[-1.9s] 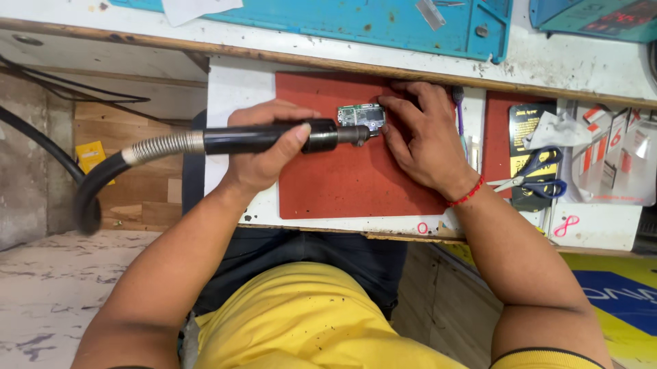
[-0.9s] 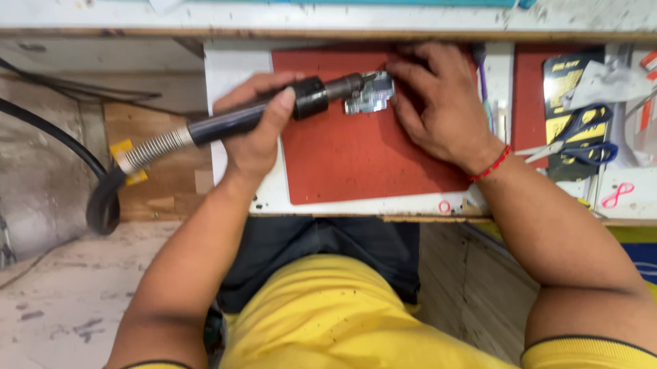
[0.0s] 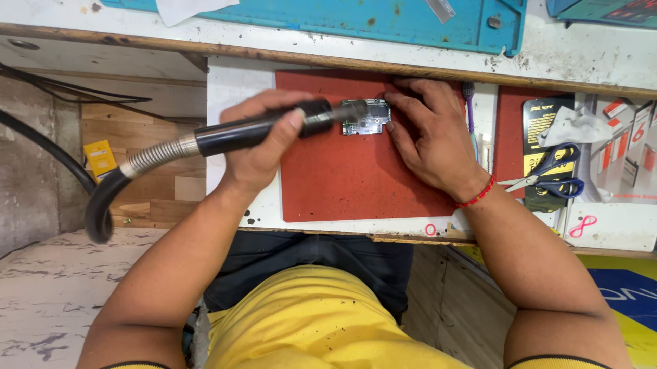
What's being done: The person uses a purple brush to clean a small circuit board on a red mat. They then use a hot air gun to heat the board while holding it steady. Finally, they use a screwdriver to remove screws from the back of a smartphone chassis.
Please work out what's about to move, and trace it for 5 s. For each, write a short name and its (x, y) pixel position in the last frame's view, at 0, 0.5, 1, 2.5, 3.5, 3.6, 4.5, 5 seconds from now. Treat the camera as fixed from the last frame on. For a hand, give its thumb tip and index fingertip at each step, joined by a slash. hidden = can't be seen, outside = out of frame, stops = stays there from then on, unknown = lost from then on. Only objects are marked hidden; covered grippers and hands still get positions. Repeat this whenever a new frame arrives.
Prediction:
black hot air gun with hose: (261, 130) (272, 146) (262, 132) (266, 129) (269, 143) (264, 132) (269, 143) (261, 131)

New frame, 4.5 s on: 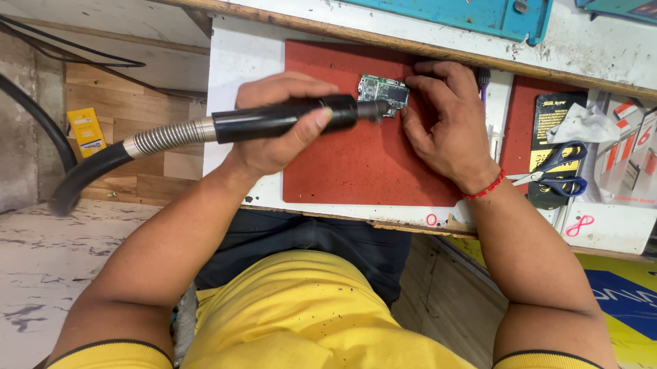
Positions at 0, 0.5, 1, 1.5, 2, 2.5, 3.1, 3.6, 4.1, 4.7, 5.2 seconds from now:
black hot air gun with hose: (281, 119) (273, 105) (270, 105) (275, 113) (278, 109) (261, 105) (286, 38) (284, 58) (286, 60) (299, 63) (302, 62)
small green circuit board: (383, 94) (382, 100) (380, 101) (381, 102) (383, 101) (378, 102) (381, 100) (379, 119) (372, 126) (372, 116) (369, 119)
left hand: (321, 108)/(325, 90) (319, 99)/(323, 81) (321, 103)/(325, 89) (322, 107)/(325, 93) (325, 107)/(328, 85) (310, 97)/(318, 75) (343, 33)/(351, 50) (354, 49)/(343, 57) (354, 57)/(341, 61) (358, 62)/(335, 72) (361, 64)/(343, 73)
right hand: (407, 110)/(410, 80) (408, 110)/(407, 79) (396, 124)/(397, 83) (407, 116)/(403, 80) (409, 110)/(410, 78) (404, 110)/(407, 78) (400, 117)/(406, 85) (399, 125)/(403, 94) (401, 126)/(401, 95) (396, 122)/(398, 91) (395, 122)/(397, 93)

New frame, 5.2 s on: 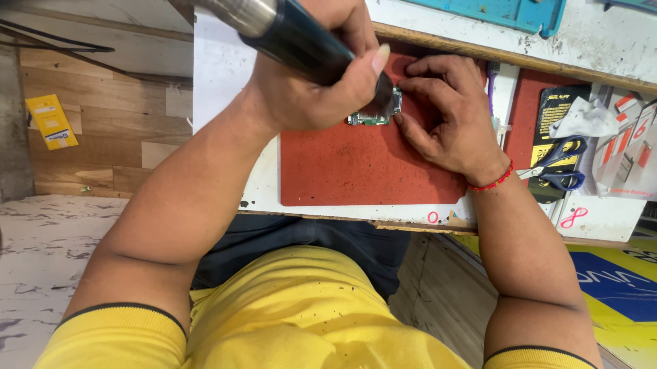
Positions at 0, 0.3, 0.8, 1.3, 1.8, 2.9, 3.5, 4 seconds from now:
black hot air gun with hose: (313, 51) (306, 50) (312, 45) (318, 48) (307, 53) (308, 53) (315, 48) (293, 31)
small green circuit board: (374, 113) (369, 115) (374, 109) (370, 121) (374, 114) (366, 111) (373, 103) (360, 102)
left hand: (378, 55)/(356, 64) (381, 52)/(358, 58) (383, 50)/(363, 57) (386, 57)/(365, 66) (374, 52)/(354, 61) (380, 48)/(346, 51) (386, 44)/(354, 49) (354, 16)/(331, 20)

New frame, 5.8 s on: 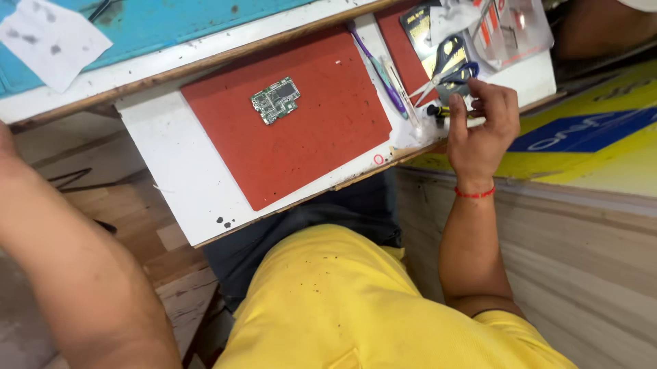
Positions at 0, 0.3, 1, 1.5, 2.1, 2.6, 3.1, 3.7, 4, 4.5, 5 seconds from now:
small green circuit board: (275, 100) (275, 100) (323, 108) (297, 57) outside hidden hidden hidden hidden hidden hidden
yellow and black screwdriver: (448, 112) (448, 112) (568, 119) outside (575, 134) (490, 136) (404, 153) (409, 107) (379, 73) (371, 82) (359, 82)
white smartphone chassis: hidden hidden hidden hidden hidden (462, 83) (308, 132) (313, 129) stops
left hand: outside (132, 89)/(137, 97) (333, 126)/(329, 93) (291, 46)/(288, 40) (267, 26)/(272, 4) (306, 106)/(300, 90) (304, 126)/(314, 113) (312, 163)/(296, 103) (311, 163)/(289, 107) stops
right hand: (455, 97)/(469, 85) (536, 128)/(540, 113) (542, 108)/(559, 105) outside unknown

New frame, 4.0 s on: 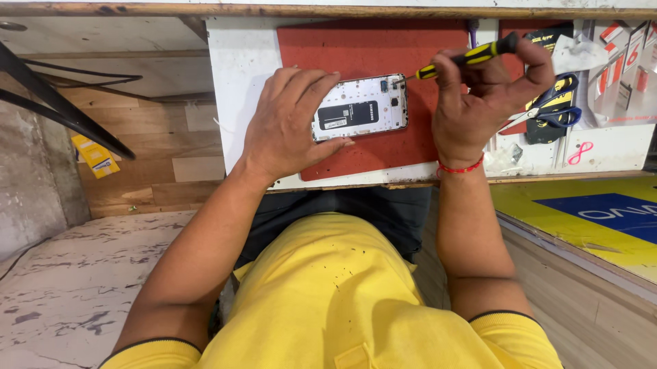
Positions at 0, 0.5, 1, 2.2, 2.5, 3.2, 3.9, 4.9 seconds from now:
yellow and black screwdriver: (462, 58) (446, 67) (440, 66) (421, 42) (419, 54) (412, 52) (415, 56) (452, 94)
left hand: (345, 147)/(336, 77) (348, 144)/(338, 76) (347, 149)/(335, 77) (349, 152)/(335, 83) (349, 153)/(335, 85) (345, 153)/(338, 92) (344, 150)/(337, 93) (363, 95)/(360, 89)
right hand: (444, 59)/(518, 43) (424, 66)/(479, 63) (414, 68)/(448, 42) (408, 60)/(416, 49) (407, 64)/(419, 45) (407, 59)/(412, 45) (409, 66)/(412, 37) (453, 94)/(475, 93)

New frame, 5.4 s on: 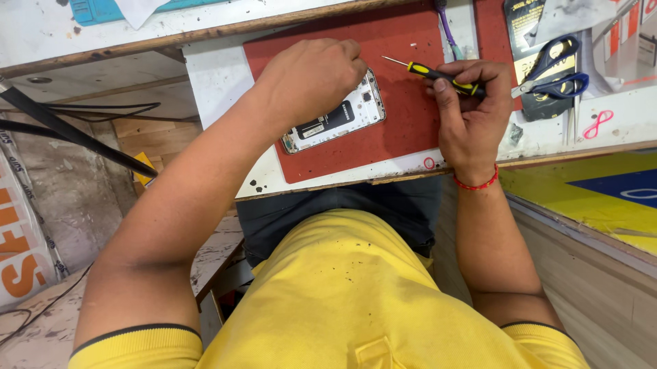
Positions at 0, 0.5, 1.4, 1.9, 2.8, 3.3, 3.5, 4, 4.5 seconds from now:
yellow and black screwdriver: (439, 78) (448, 76) (444, 77) (479, 58) (448, 79) (412, 71) (411, 70) (398, 58) (384, 50)
white smartphone chassis: (335, 115) (335, 113) (344, 122) (333, 117) (338, 112) (335, 101) stops
left hand: (342, 75)/(346, 75) (355, 70)/(347, 69) (347, 86)/(344, 78) unknown
right hand: (443, 79)/(463, 80) (449, 78)/(470, 80) (446, 81)/(466, 81) (480, 64)/(503, 67) (451, 76)/(476, 80) (406, 66)/(424, 73) (405, 63)/(423, 69) (395, 49)/(412, 53) (383, 58)/(386, 44)

